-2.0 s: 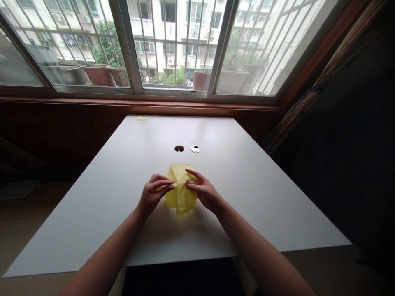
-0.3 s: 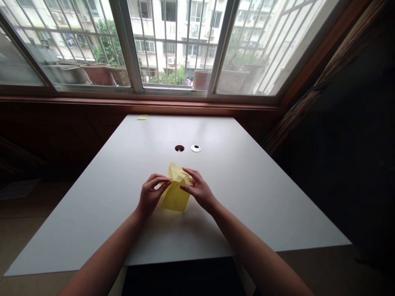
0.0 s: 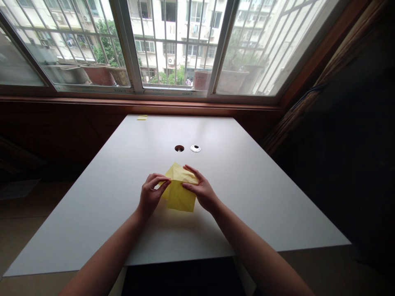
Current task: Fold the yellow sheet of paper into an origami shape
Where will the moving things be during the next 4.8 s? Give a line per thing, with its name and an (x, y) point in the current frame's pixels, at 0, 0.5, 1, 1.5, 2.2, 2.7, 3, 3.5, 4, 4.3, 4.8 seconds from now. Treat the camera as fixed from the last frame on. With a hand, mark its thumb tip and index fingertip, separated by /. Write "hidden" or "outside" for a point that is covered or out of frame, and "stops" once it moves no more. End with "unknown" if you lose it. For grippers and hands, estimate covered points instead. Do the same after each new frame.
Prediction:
yellow sheet of paper: (179, 187) (178, 186) (179, 186) (178, 186) (175, 188) (173, 186) (173, 184) (175, 184) (175, 179) stops
left hand: (169, 183)/(170, 180) (169, 183)/(171, 181) (169, 184)/(171, 181) (170, 184)/(171, 182) (171, 185)/(173, 182) (172, 183)/(173, 180) (174, 181)/(174, 180) (174, 182)/(175, 180) (167, 175)/(166, 175) (169, 178)/(169, 176) (172, 187)/(174, 178)
right hand: (186, 184)/(186, 167) (186, 184)/(187, 167) (187, 183)/(188, 168) (184, 185)/(183, 175) (181, 184)/(178, 179) (180, 182)/(178, 181) (181, 180)/(178, 180) (182, 180)/(178, 180) (185, 177)/(183, 175) (181, 179)/(178, 180) (182, 184)/(177, 182)

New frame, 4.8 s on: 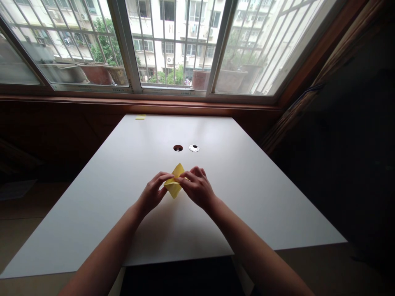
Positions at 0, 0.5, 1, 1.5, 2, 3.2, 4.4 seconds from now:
yellow sheet of paper: (175, 181) (174, 179) (175, 179) (176, 178) (175, 184) (176, 197) (177, 193)
left hand: (170, 187)/(172, 178) (168, 182)/(166, 175) (169, 186)/(172, 180) (169, 187)/(173, 181) (169, 183)/(162, 179) (170, 182)/(169, 172) (169, 181)/(167, 174)
right hand: (181, 183)/(175, 181) (184, 175)/(183, 175) (186, 173)/(184, 173) (185, 185)/(186, 166) (182, 185)/(181, 169) (184, 184)/(182, 178) (185, 189)/(185, 173)

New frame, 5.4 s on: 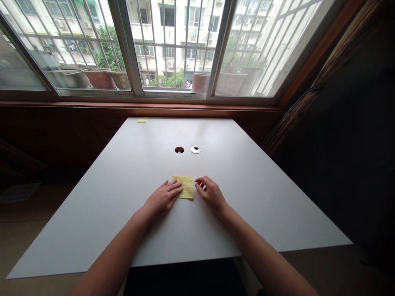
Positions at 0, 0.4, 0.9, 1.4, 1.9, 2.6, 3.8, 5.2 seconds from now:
left hand: (176, 196)/(185, 189) (171, 197)/(185, 199) (181, 195)/(184, 182) (184, 194)/(191, 183) (183, 188)/(187, 176) (175, 202)/(178, 200) (174, 205)/(181, 200) (175, 210)/(183, 199)
right hand: (197, 186)/(195, 185) (195, 194)/(187, 188) (195, 203)/(187, 194) (199, 204)/(189, 196) (198, 201)/(191, 190) (189, 193)/(188, 193) (187, 185)/(188, 183) (191, 188)/(187, 179)

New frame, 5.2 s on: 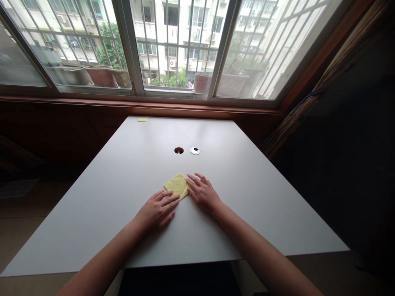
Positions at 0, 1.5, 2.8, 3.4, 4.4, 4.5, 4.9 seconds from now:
yellow sheet of paper: (177, 187) (178, 182) (179, 179) (179, 178) (181, 181) stops
left hand: (173, 212)/(181, 201) (171, 188)/(180, 186) (170, 191)/(180, 190) (171, 194)/(181, 192) (173, 194)/(184, 190) (172, 194)/(184, 192) (173, 197)/(183, 194)
right hand: (190, 190)/(186, 180) (184, 183)/(182, 179) (187, 183)/(184, 182) (185, 182)/(184, 181) (184, 182)/(182, 176) (184, 181)/(182, 176) (188, 174)/(189, 171)

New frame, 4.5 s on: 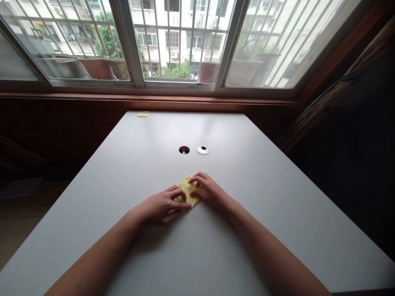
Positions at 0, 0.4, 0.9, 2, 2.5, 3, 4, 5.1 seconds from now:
yellow sheet of paper: (189, 192) (191, 192) (188, 189) (188, 195) (188, 197) (187, 197) (180, 199) (179, 199)
left hand: (178, 212)/(193, 209) (179, 215)/(193, 213) (180, 213)/(193, 209) (177, 193)/(184, 183) (177, 201)/(184, 200) (178, 197)/(184, 195) (176, 192)/(180, 183) (174, 190)/(175, 188)
right hand: (192, 192)/(190, 185) (197, 182)/(197, 178) (194, 188)/(194, 188) (192, 197)/(192, 193) (191, 199)/(191, 195) (190, 201)/(190, 196) (184, 209)/(181, 201) (186, 212)/(178, 209)

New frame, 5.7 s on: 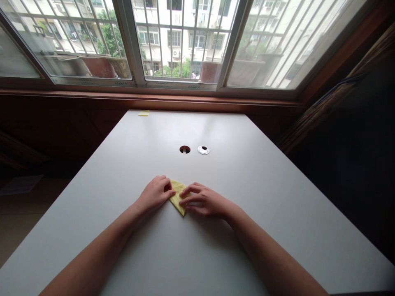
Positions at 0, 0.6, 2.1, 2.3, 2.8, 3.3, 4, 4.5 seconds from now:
right hand: (189, 208)/(181, 207) (180, 212)/(183, 205) stops

